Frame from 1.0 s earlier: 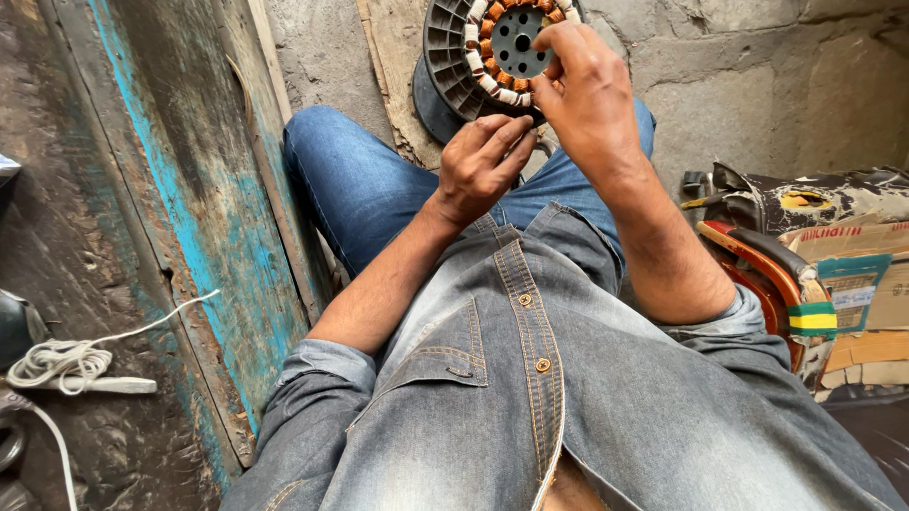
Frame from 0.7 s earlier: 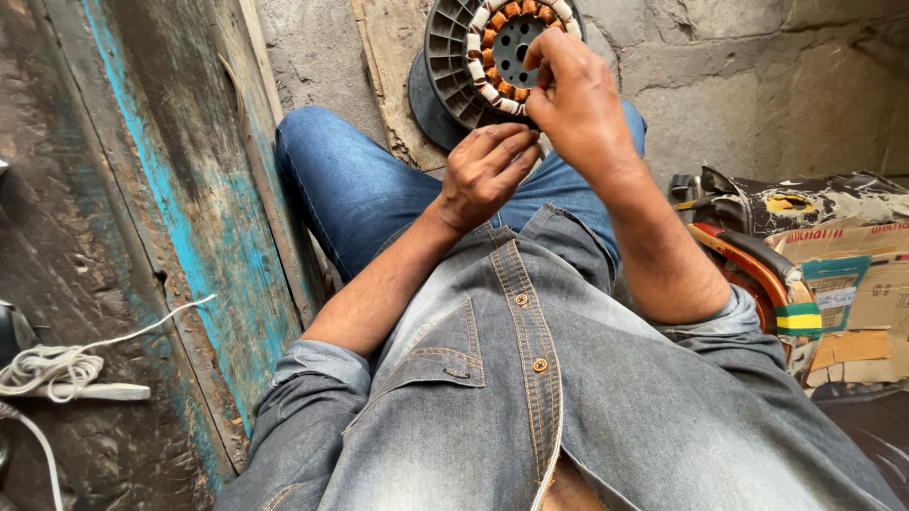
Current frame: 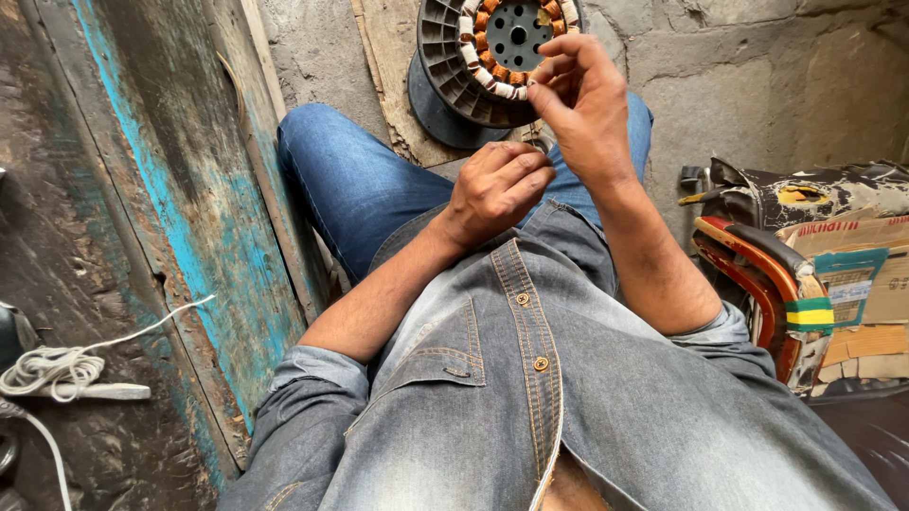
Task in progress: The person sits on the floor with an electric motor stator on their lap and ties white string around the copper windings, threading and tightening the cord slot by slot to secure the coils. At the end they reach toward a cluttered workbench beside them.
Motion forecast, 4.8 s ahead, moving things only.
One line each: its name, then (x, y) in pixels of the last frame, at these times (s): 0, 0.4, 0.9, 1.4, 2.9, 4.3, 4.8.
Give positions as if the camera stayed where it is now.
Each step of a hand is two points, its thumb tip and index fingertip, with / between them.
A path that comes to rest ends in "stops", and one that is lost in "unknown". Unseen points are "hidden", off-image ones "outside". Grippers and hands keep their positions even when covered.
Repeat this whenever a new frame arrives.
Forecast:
short white binding string: (531, 88) (532, 115) (528, 120) (532, 115) (530, 117) (530, 124) (521, 97)
left hand: (545, 176)/(551, 168) (560, 201)/(560, 193) (530, 101)/(536, 73) (515, 100)/(532, 85) (523, 105)/(520, 93) (525, 134)/(531, 143) (497, 108)/(504, 105)
right hand: (533, 85)/(549, 53) (551, 119)/(544, 126) (535, 131)/(528, 129) (538, 142)/(532, 132) (570, 116)/(561, 133) (520, 174)/(526, 167) (556, 119)/(548, 101)

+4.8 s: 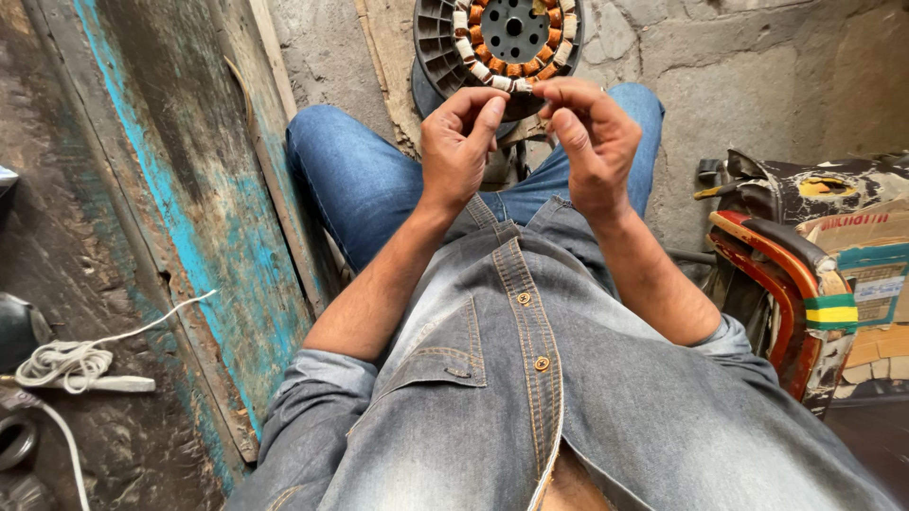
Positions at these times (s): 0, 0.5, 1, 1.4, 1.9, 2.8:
short white binding string: (523, 91) (534, 66) (525, 104) (521, 115) (516, 119) (532, 104)
left hand: (499, 103)/(506, 99) (518, 105)/(513, 74) (532, 121)/(524, 110) (519, 142)/(521, 128) (511, 171)/(517, 151) (527, 123)/(528, 116)
right hand: (558, 112)/(549, 94) (549, 69)/(542, 29) (537, 149)/(530, 122) (548, 155)/(543, 139) (522, 140)/(514, 133) (533, 113)/(535, 108)

